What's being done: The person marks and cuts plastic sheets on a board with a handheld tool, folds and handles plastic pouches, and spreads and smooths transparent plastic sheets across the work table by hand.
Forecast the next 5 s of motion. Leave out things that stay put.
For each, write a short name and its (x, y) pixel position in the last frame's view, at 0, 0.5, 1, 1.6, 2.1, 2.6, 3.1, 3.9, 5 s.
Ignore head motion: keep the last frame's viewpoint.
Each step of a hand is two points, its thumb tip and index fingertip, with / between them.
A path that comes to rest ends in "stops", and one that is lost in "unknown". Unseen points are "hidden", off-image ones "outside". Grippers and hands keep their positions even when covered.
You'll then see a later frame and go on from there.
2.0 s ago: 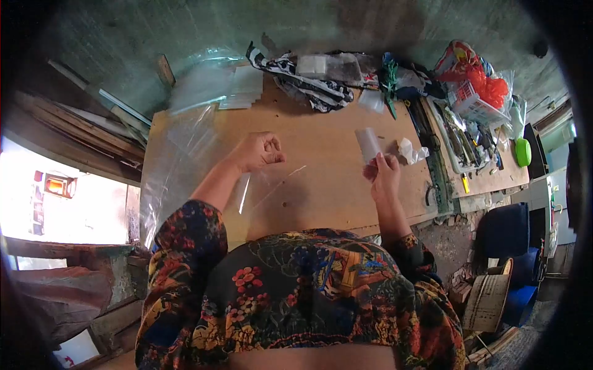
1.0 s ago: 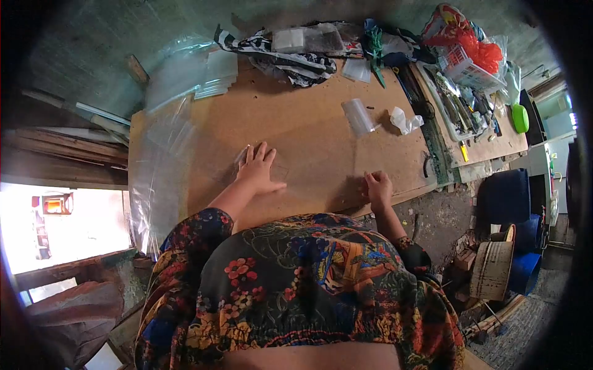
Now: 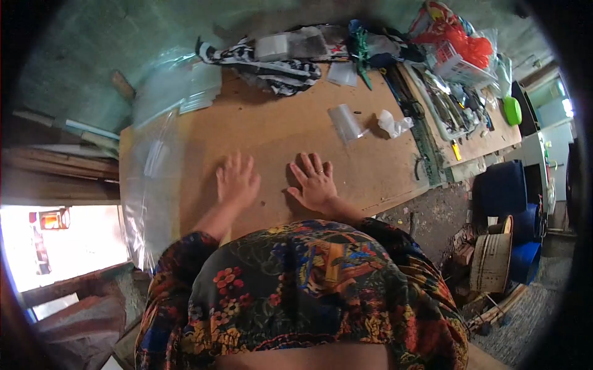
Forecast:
large transparent plastic sheet: (273, 176) (295, 175) stops
small clear plastic pouch: (236, 174) (225, 177) (266, 172) (316, 167) (313, 162) (287, 171) (334, 158) (326, 157) (262, 173)
small clear plastic pouch: hidden hidden hidden hidden (347, 117) (367, 127) (359, 151) (339, 154) (340, 156)
left hand: (256, 177)/(247, 157) (243, 188)/(238, 165) (276, 175)/(264, 146) (309, 162)/(306, 158) (293, 170)/(288, 152) (304, 172)/(293, 151) (335, 152)/(331, 153) (316, 160)/(312, 164) (276, 177)/(266, 157)
right hand: (293, 188)/(295, 164) (353, 137)/(351, 121) (365, 133)/(365, 137) (357, 135)/(351, 125) (355, 133)/(354, 128) (376, 122)/(371, 125) (370, 143)/(364, 147) (347, 143)/(344, 148) (343, 169)/(342, 165)

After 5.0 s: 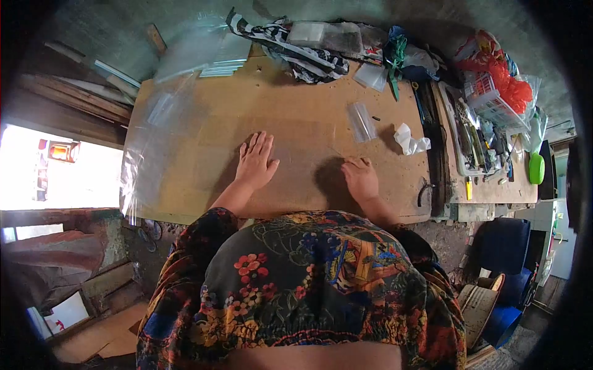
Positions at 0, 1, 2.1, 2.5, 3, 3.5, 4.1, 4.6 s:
small dark curved hand tool: (422, 193) (422, 193) (422, 193) (422, 193) (424, 192) (427, 190) (341, 166) (338, 166)
small clear plastic pouch: (259, 153) (245, 158) (258, 154) stops
small clear plastic pouch: (345, 157) (326, 166) stops
left hand: (273, 160)/(268, 137) (267, 166)/(260, 141) (321, 167)/(328, 148) stops
right hand: (344, 171)/(344, 167) (333, 187)/(330, 167) (352, 184)/(352, 169) (353, 183)/(354, 168) (402, 180)/(412, 177) (429, 188)/(432, 189) (348, 172)/(351, 171) (345, 172)/(349, 172)

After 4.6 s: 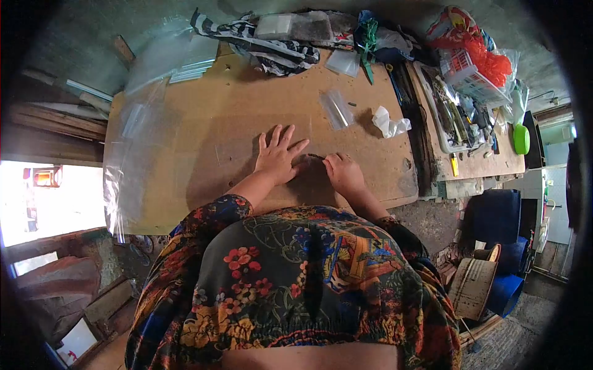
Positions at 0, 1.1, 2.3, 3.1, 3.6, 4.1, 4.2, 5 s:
small dark curved hand tool: (318, 156) (388, 159) (391, 168) (393, 167) (391, 167) (338, 140) (252, 137) (167, 157)
left hand: (300, 165)/(305, 140) (294, 172)/(296, 148) (181, 170)/(182, 154) unknown
right hand: (325, 162)/(329, 161) (389, 166)/(384, 168) (389, 174)/(393, 174) (390, 174)/(393, 177) (390, 173)/(392, 176) (340, 154)/(339, 152) (265, 149)/(268, 146) (187, 157)/(193, 156)

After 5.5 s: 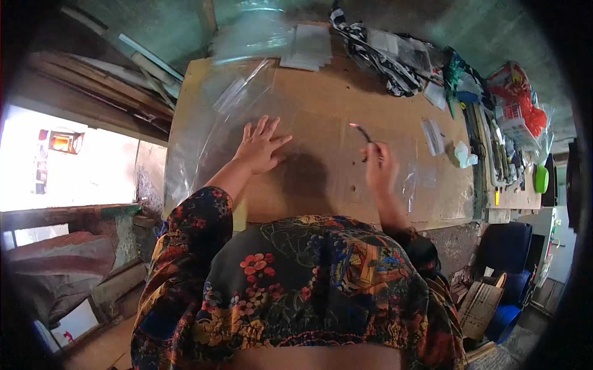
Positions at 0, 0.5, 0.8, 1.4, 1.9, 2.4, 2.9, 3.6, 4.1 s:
small dark curved hand tool: (364, 135) (478, 197) (476, 196) (472, 195) stops
large transparent plastic sheet: (347, 166) (347, 166) (347, 166) (342, 162) (320, 174) (179, 130) (213, 144) (214, 133) (214, 133)
large transparent plastic sheet: hidden hidden hidden hidden (233, 143) (233, 143) (266, 135) (384, 188) (402, 189)
left hand: (280, 158)/(287, 138) (290, 168)/(295, 148) (350, 208)/(359, 188) (354, 168)/(352, 163) (325, 189)/(324, 180) (158, 122)/(149, 129) (242, 156)/(233, 141) (399, 172)/(394, 153) (399, 157)/(403, 158)
right hand: (370, 146)/(370, 145) (478, 206)/(474, 204) (476, 204)/(476, 205) (473, 192)/(478, 190) (373, 166)/(368, 158) (292, 134)/(282, 117) (331, 141)/(331, 137) (396, 145)/(400, 149) (410, 177)/(413, 174)

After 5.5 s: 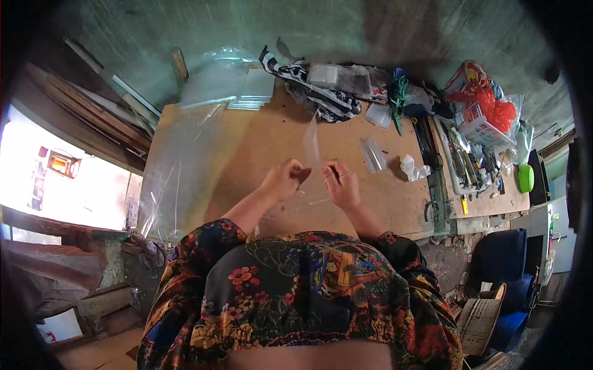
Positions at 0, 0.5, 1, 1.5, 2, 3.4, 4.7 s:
large transparent plastic sheet: (306, 190) (300, 192) (296, 195) (291, 200) stops
small clear plastic pouch: hidden hidden hidden hidden hidden (313, 186) (287, 181)
left hand: (306, 172)/(299, 170) (267, 153)/(263, 156) (304, 185)/(297, 164) (267, 209)/(269, 185) (292, 206)/(293, 183) (312, 181)/(313, 182) (298, 184)/(288, 163)
right hand: (323, 167)/(324, 170) (348, 167)/(343, 174) (301, 210)/(301, 215) (379, 161)/(379, 155) (381, 162)/(383, 158) (380, 163)/(376, 152) (401, 135)/(401, 143)

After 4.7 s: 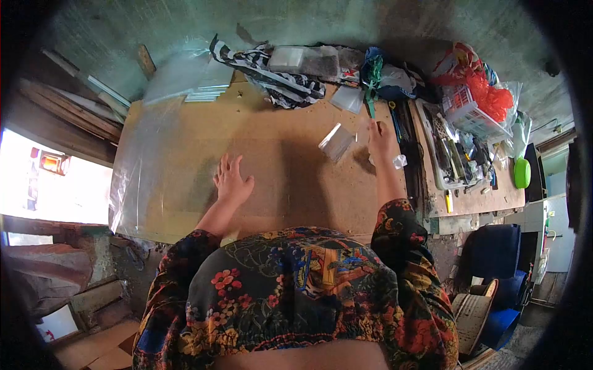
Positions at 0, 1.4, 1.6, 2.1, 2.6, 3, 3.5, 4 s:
small clear plastic pouch: (236, 176) (259, 184) (239, 187) (234, 183) (252, 188) (285, 177) (280, 183) (280, 184)
left hand: (248, 178)/(238, 156) (243, 184)/(245, 188) (223, 190)/(222, 193) (223, 191)/(223, 190) (248, 187)/(250, 184) (271, 176)/(275, 170) (280, 183)/(285, 167) (278, 182)/(283, 163)
right hand: (368, 121)/(369, 130) (329, 146)/(332, 144) (347, 134)/(348, 128) (347, 125)/(344, 124) (274, 177)/(279, 161) (305, 181)/(312, 168) (291, 199)/(297, 183) (291, 200)/(297, 184)

